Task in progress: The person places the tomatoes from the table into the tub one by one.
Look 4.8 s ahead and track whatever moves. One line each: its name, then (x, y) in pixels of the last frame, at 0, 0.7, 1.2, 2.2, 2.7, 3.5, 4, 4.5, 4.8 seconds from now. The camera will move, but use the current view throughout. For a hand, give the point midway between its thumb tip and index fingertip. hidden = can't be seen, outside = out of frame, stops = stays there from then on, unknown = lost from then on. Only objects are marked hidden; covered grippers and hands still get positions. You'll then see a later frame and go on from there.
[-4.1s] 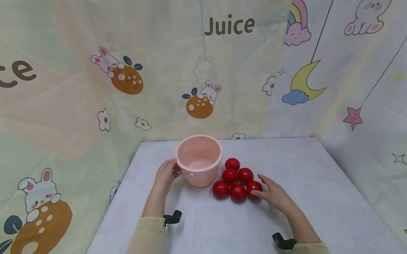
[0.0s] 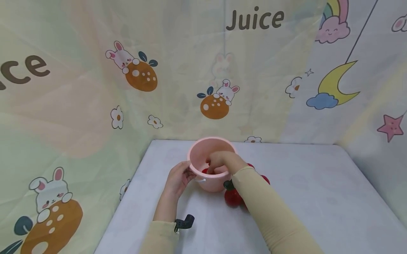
right hand: (209, 172) (230, 142) (270, 161) (270, 179) (269, 181) (266, 183) (266, 184) (270, 181) (273, 174)

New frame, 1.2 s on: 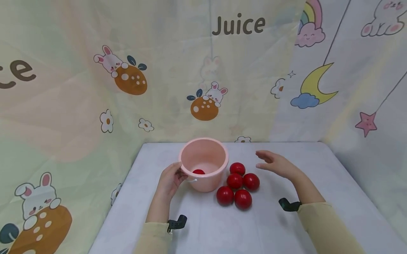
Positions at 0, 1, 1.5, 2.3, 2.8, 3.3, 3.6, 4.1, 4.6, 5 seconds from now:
red tomato: (251, 181) (251, 181) (251, 181) (252, 182) (253, 182) (255, 180) (257, 172) (258, 153) (246, 140) (227, 132)
right hand: (257, 159) (259, 176) (258, 178) (255, 180) (255, 181) (259, 179) (261, 171) (262, 152) (250, 138) (230, 131)

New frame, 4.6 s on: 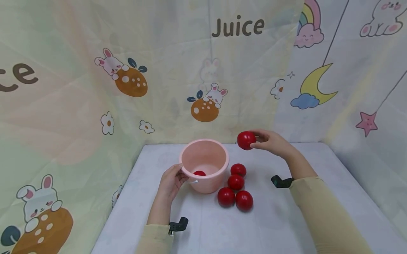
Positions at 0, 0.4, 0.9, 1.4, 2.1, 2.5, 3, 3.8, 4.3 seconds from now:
red tomato: (246, 140) (227, 133) (200, 144) (191, 157) (194, 167) (195, 165) (200, 174) stops
right hand: (251, 139) (231, 132) (203, 142) (193, 155) (196, 164) (195, 162) (201, 145) (244, 153) (243, 166)

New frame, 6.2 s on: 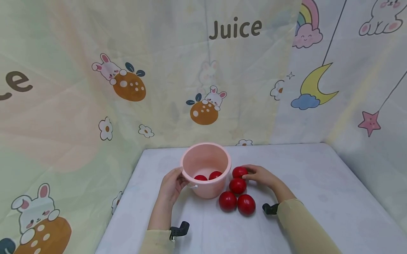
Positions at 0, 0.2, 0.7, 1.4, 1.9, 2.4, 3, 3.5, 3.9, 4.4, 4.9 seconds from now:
red tomato: (240, 174) (240, 174) (243, 169) (241, 146) (229, 139) (210, 148) (196, 161) (197, 169) (196, 168) (206, 169) (206, 169)
right hand: (242, 173) (242, 173) (245, 167) (244, 144) (232, 138) (211, 146) (197, 159) (197, 168) (197, 168) (195, 155) (205, 146)

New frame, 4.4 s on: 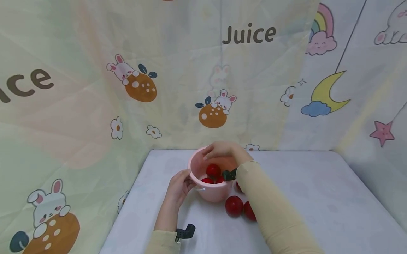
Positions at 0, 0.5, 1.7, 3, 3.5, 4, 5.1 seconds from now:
red tomato: (238, 187) (238, 187) (238, 187) (248, 185) (248, 184) (254, 171) (239, 139)
right hand: (204, 158) (214, 148) (247, 178) (246, 183) (247, 183) (254, 170) (239, 138)

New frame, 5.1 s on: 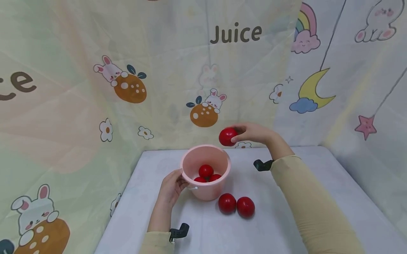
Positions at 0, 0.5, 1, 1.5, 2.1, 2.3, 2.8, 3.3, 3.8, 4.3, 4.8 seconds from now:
red tomato: (228, 137) (207, 143) (194, 165) (197, 170) stops
right hand: (230, 136) (208, 143) (195, 164) (196, 169) (196, 168) (196, 163) (211, 141) (244, 171) (246, 202) stops

